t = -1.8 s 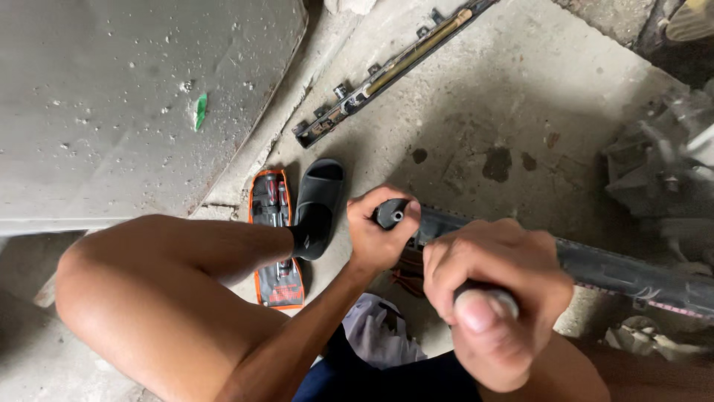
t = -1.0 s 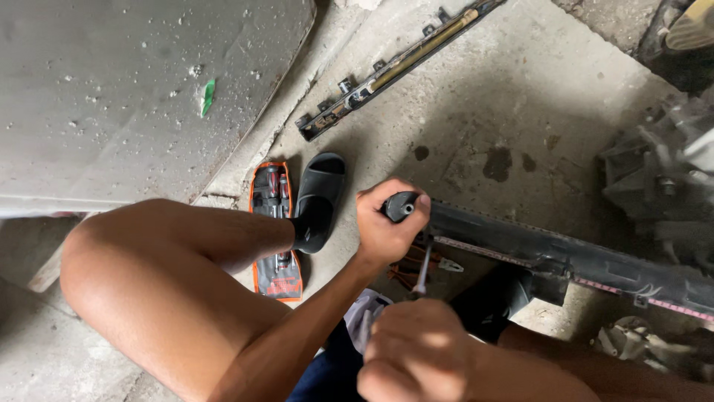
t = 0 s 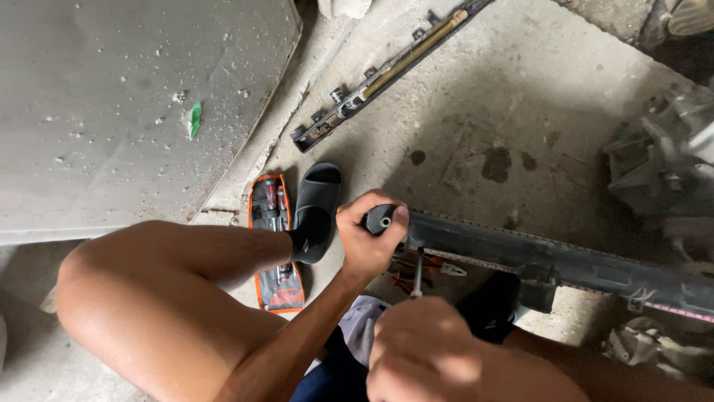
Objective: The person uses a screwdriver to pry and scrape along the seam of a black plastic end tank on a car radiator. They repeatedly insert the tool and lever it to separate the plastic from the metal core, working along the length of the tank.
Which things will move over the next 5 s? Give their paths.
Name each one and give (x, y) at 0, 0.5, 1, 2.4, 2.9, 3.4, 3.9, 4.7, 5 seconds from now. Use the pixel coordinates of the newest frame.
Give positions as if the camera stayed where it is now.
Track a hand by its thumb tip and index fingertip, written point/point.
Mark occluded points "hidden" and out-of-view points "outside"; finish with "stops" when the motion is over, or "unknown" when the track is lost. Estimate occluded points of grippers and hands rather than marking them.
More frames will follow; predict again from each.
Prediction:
screwdriver with black and red handle: (416, 310) (449, 306) (447, 381) outside (422, 341) (463, 317) (461, 276) (481, 366) (427, 311)
car radiator with black plastic end tank: (552, 264) (563, 289) (549, 312) (526, 274) (532, 273) (534, 290) (532, 282) (520, 275) (513, 264)
left hand: (403, 209)/(399, 211) (400, 222)/(395, 225) (399, 241)/(393, 240) (460, 248)/(404, 230) (460, 247)/(398, 235) (460, 262)/(411, 231) (456, 252)/(415, 224) (454, 245)/(407, 232) (452, 239)/(420, 210)
right hand: (366, 383)/(392, 382) (493, 320)/(455, 324) outside/(466, 396) outside outside (565, 335)/(526, 366) (567, 241)/(530, 297) (482, 398)/outside (496, 349)/(479, 372)

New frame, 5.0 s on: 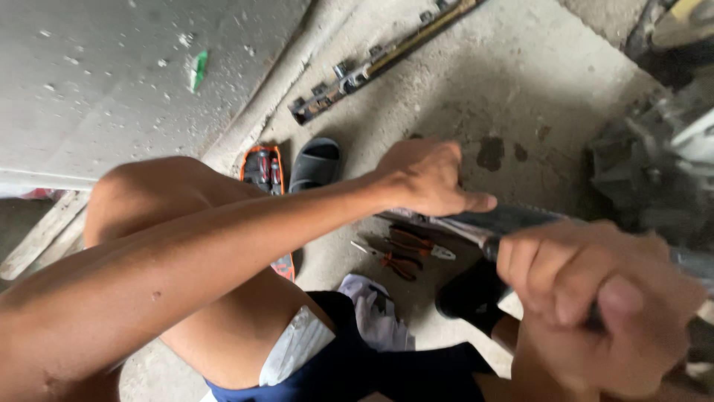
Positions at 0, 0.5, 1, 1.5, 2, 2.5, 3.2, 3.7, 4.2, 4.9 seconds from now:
screwdriver with black and red handle: (508, 255) (534, 218) (551, 282) (525, 264) (537, 214) (568, 253) (608, 297) (553, 195) (547, 173) (538, 163)
car radiator with black plastic end tank: (547, 232) (556, 243) (571, 245) (555, 247) (548, 247) (578, 255) (597, 260) (570, 233) (572, 245) (563, 244)
left hand: (486, 204)/(447, 176) (491, 208)/(438, 189) (500, 211)/(442, 202) (504, 212)/(449, 193) (496, 212)/(441, 186) (446, 190)/(449, 196) (449, 181)/(453, 191) (437, 160)/(445, 166) (436, 166)/(444, 171) (432, 167)/(442, 171)
right hand: (608, 286)/(566, 318) (666, 169)/(624, 230) (656, 282)/(597, 329) (626, 245)/(573, 302) (664, 138)/(625, 208) (713, 208)/(637, 248) (706, 309)/(619, 329) outside/(617, 191) (690, 66)/(614, 140) (687, 58)/(607, 125)

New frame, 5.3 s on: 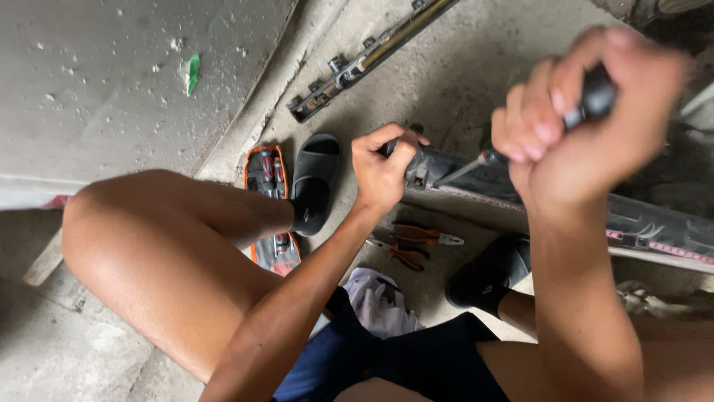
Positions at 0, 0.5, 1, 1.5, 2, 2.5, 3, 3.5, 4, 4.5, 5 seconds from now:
screwdriver with black and red handle: (508, 147) (445, 220) (487, 174) (505, 150) (484, 172) (500, 137) (501, 137) (495, 206) (426, 234) (473, 157) (494, 192)
car radiator with black plastic end tank: (547, 203) (533, 192) (528, 204) (537, 212) (520, 209) (525, 214) (537, 219) (534, 203) (533, 193) (539, 221) (539, 194)
left hand: (411, 137)/(419, 140) (406, 135)/(415, 140) (404, 143)/(413, 146) (411, 139)/(420, 146) (406, 138)/(415, 145) (408, 143)/(416, 148) (409, 143)/(418, 148) (406, 139)/(415, 145) (404, 138)/(413, 142) (398, 149)/(408, 153) (407, 132)/(416, 139)
right hand: (639, 55)/(570, 132) (432, 235)/(437, 244) (616, 121)/(550, 176) (659, 74)/(564, 135) (622, 106)/(548, 167) (640, 50)/(566, 111) (627, 39)/(565, 98) (609, 200)/(551, 241) (382, 299)/(399, 284) (524, 70)/(490, 128) (574, 194)/(526, 224)

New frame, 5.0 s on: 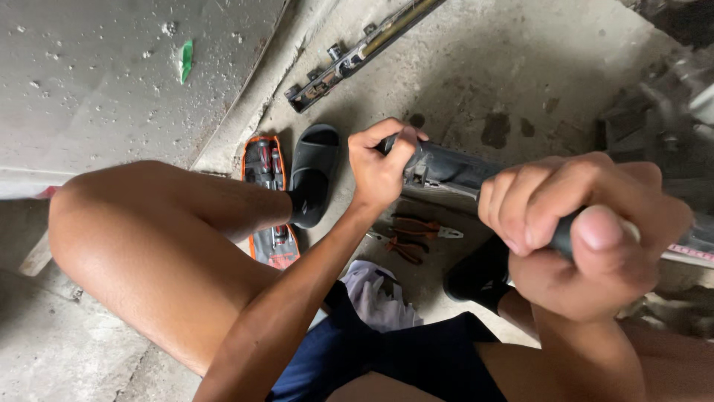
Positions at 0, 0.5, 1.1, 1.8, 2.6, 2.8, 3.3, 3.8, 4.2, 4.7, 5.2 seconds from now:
screwdriver with black and red handle: (502, 207) (468, 236) (489, 151) (495, 231) (522, 144) (523, 133) (510, 145) (519, 168) (491, 170) (492, 167) (493, 184)
car radiator with black plastic end tank: (547, 199) (548, 195) (563, 222) (551, 219) (551, 214) (553, 217) (538, 209) (542, 211) (537, 205) (532, 202) (530, 201)
right hand: (591, 215)/(535, 239) (416, 256)/(441, 273) (561, 39)/(531, 56) (554, 195)/(506, 236) (673, 37)/(589, 116) outside/(584, 87) (647, 39)/(582, 122) (687, 81)/(591, 163) (632, 87)/(546, 152) (640, 93)/(566, 139) (634, 126)/(550, 190)

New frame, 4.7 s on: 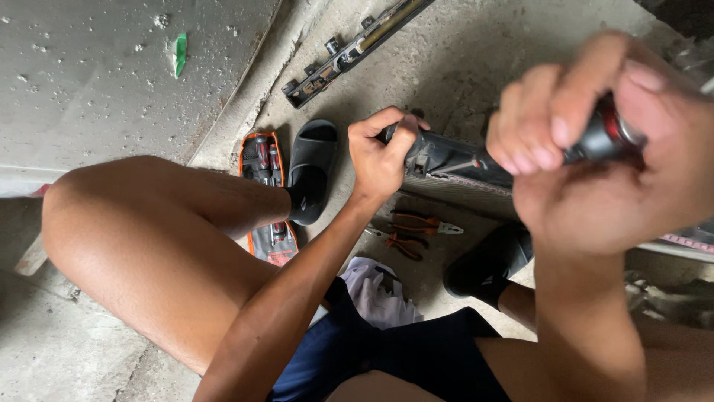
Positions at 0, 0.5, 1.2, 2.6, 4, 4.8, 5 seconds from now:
screwdriver with black and red handle: (504, 156) (505, 173) (500, 175) (521, 168) (561, 148) (551, 139) (559, 143)
left hand: (411, 120)/(421, 127) (411, 121)/(422, 128) (411, 121)/(420, 128) (413, 126)/(422, 131) (421, 107)/(430, 116) stops
right hand: (661, 76)/(584, 125) (656, 110)/(565, 178) (643, 120)/(560, 185) (663, 105)/(599, 181) (615, 168)/(629, 153) (665, 107)/(622, 172) (677, 89)/(641, 166)

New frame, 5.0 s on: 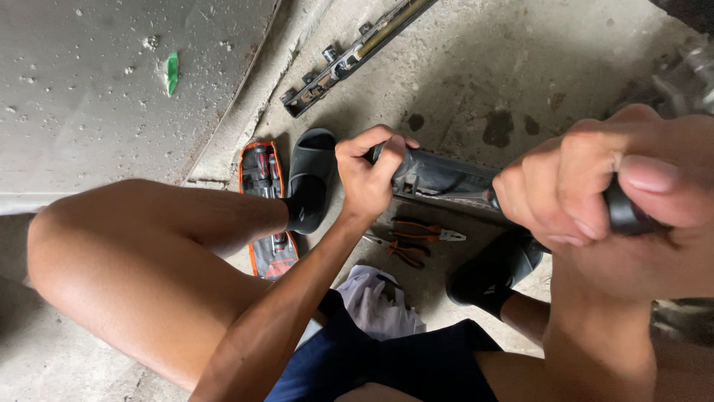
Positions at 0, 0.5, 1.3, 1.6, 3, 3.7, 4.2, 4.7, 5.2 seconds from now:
screwdriver with black and red handle: (519, 201) (561, 275) (614, 308) (610, 265) hidden (567, 255) (588, 230) (545, 201) (516, 269)
car radiator with black plastic end tank: (541, 208) (554, 207) (550, 211) (550, 211) (550, 211) (550, 211) (535, 202) (533, 206) (555, 212)
left hand: (397, 141)/(409, 147) (401, 149)/(412, 155) (426, 102)/(412, 120) (441, 69)/(427, 76) (469, 93)/(468, 92) (415, 67)/(405, 83) (358, 91)/(362, 96) (333, 131)/(270, 156) (435, 162)/(418, 143)
right hand: (637, 157)/(607, 230) (671, 274)/(606, 301) (520, 340)/(543, 334) (513, 288)/(527, 289) (532, 252)/(548, 261) (519, 253)/(537, 270) (565, 235)/(577, 257) (711, 165)/(704, 209) (713, 296)/(613, 316)

